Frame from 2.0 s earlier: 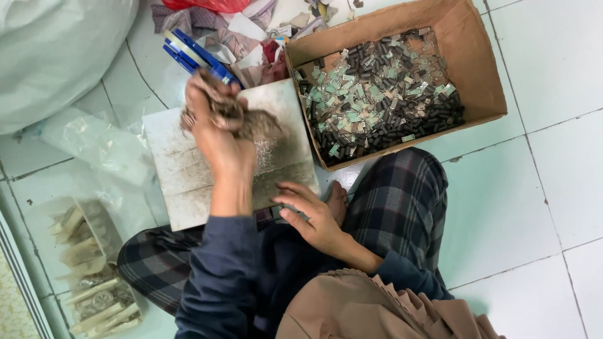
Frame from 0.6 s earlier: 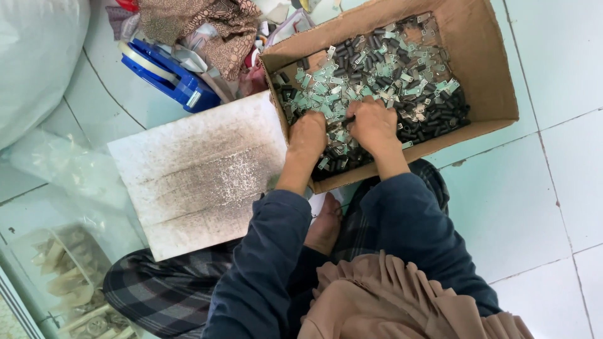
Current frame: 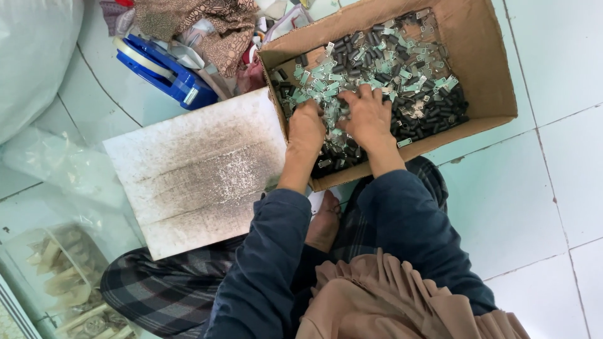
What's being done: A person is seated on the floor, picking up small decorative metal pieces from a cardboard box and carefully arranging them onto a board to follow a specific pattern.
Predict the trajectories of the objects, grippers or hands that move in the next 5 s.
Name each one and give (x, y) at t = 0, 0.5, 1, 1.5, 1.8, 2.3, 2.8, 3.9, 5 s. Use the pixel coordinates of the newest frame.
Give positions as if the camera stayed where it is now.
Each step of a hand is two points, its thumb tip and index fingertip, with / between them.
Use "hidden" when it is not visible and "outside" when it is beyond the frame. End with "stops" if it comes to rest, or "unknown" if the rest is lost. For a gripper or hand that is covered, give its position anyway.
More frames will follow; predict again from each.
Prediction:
curved perforated metal piece: hidden hidden hidden (319, 92) (305, 112) (194, 188) (201, 192) stops
curved perforated metal piece: hidden hidden hidden hidden hidden hidden hidden (330, 130) (212, 183)
left hand: (317, 119)/(321, 116) (312, 92)/(311, 79) (318, 93)/(315, 91) (322, 95)/(321, 95) (310, 123)/(309, 118) (204, 199)/(179, 189) (310, 151)/(316, 138) (320, 135)/(324, 126) (315, 134)/(323, 123)
right hand: (342, 125)/(344, 98) (329, 136)/(329, 94) (350, 102)/(352, 89) (338, 118)/(344, 108) (309, 111)/(306, 98) (199, 187)/(193, 182) (323, 119)/(319, 114) (333, 137)/(333, 132) (333, 119)/(330, 111)

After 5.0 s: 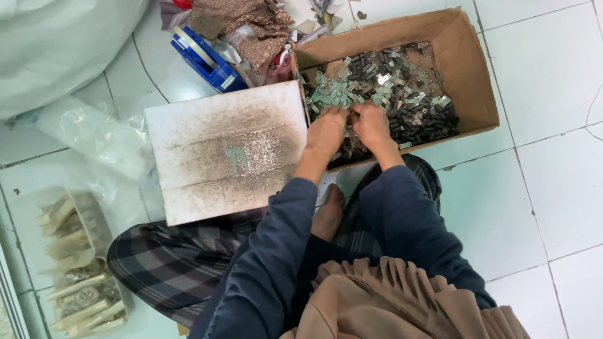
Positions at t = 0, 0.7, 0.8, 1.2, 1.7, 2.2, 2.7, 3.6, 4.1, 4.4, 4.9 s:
curved perforated metal piece: hidden hidden hidden (349, 114) (337, 107) (254, 150) stops
curved perforated metal piece: hidden hidden hidden hidden hidden hidden hidden hidden (287, 130) (265, 142) (263, 145)
left hand: (336, 125)/(345, 116) (333, 114)/(335, 107) (336, 112)/(339, 101) (347, 111)/(344, 105) (330, 108)/(336, 95) (239, 163)/(238, 153) (285, 141)/(288, 130) (332, 121)/(336, 107) (289, 138)/(287, 122) (264, 145)/(264, 133) (294, 127)/(299, 116)
right hand: (353, 114)/(351, 109) (351, 117)/(352, 115) (353, 117)/(354, 113) (354, 118)/(355, 114) (336, 116)/(335, 114) (255, 155)/(258, 149) (307, 123)/(308, 118) (344, 117)/(343, 114) (294, 138)/(293, 131) (269, 145)/(268, 140) (305, 128)/(304, 122)

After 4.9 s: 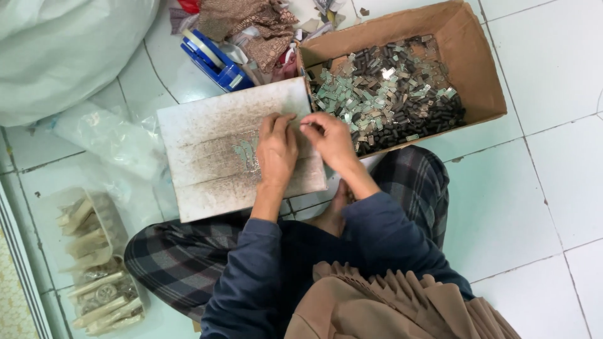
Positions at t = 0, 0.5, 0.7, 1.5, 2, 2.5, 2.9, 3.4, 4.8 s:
left hand: (292, 128)/(296, 117) (327, 128)/(329, 125) (326, 122)/(328, 122) (341, 73)/(352, 49) (335, 61)/(340, 43) (334, 64)/(337, 48) (334, 63)/(337, 48) (333, 65)/(336, 51) (325, 76)/(339, 67)
right hand: (304, 128)/(302, 123) (394, 107)/(393, 103) (385, 109)/(381, 107) (377, 129)/(371, 121) (352, 114)/(335, 98) (371, 117)/(360, 108) (377, 102)/(371, 95) (384, 99)/(377, 90) (362, 117)/(350, 106)

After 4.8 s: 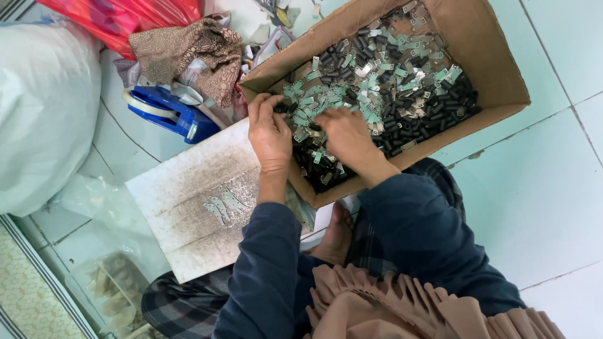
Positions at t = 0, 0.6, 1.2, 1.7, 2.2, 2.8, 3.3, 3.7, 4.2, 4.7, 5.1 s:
curved perforated metal piece: hidden hidden hidden hidden hidden hidden (313, 146) (300, 155) (240, 203) stops
curved perforated metal piece: hidden hidden hidden hidden hidden hidden (319, 144) (311, 145) (267, 179) (239, 186) (244, 197)
left hand: (272, 110)/(283, 97) (296, 123)/(299, 117) (295, 125)/(298, 123) (295, 120)/(299, 115) (295, 118)/(299, 114) (292, 121)/(294, 116) (309, 148)/(310, 145) (300, 161)/(301, 152) (248, 205)/(249, 192) (242, 212)/(245, 201) (303, 169)/(311, 160)
right hand: (336, 131)/(319, 122) (334, 122)/(322, 102) (354, 115)/(350, 87) (323, 92)/(326, 86) (323, 98)/(324, 98) (325, 120)/(318, 111) (315, 154)/(311, 133) (318, 147)/(315, 129) (275, 165)/(270, 159) (243, 186)/(239, 176) (310, 142)/(301, 137)

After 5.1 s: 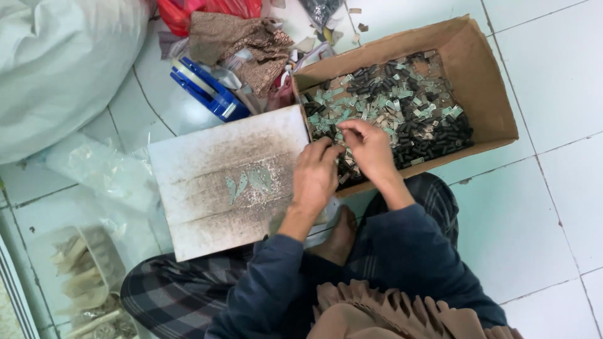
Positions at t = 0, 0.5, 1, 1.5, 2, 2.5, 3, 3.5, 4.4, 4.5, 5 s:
curved perforated metal piece: hidden hidden hidden hidden (374, 102) (332, 152) (250, 198) (260, 202) stops
left hand: (331, 156)/(341, 149) (347, 135)/(351, 117) (347, 132)/(346, 119) (350, 132)/(348, 111) (364, 120)/(357, 116) (332, 161)/(327, 159) (258, 206)/(248, 203) (332, 161)/(334, 153) (367, 142)/(366, 128) stops
right hand: (344, 133)/(338, 127) (374, 97)/(368, 93) (352, 106)/(356, 99) (359, 117)/(367, 116) (372, 109)/(375, 102) (337, 150)/(336, 142) (254, 193)/(248, 189) (342, 144)/(340, 138) (380, 102)/(379, 79) (389, 101)/(390, 78) (425, 102)/(420, 92)

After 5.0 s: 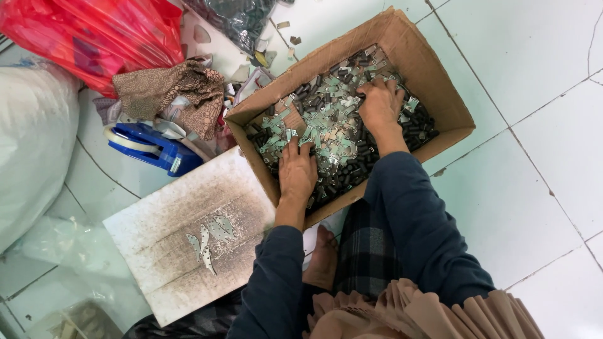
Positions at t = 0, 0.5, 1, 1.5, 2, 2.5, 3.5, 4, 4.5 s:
curved perforated metal piece: hidden hidden hidden hidden (337, 121) (300, 154) (219, 233) (214, 249) (214, 249)
left hand: (313, 159)/(311, 146) (312, 160)/(310, 147) (312, 160)/(310, 148) (311, 159)/(310, 147) (312, 156)/(310, 140) (289, 177)/(290, 167) (224, 257)/(215, 245) (305, 174)/(307, 162) (317, 168)/(311, 152)
right hand: (367, 101)/(359, 93) (334, 133)/(324, 115) (340, 135)/(332, 139) (373, 98)/(374, 91) (335, 126)/(335, 126) (309, 160)/(304, 154) (213, 228)/(212, 226) (309, 147)/(305, 138) (352, 122)/(329, 112)

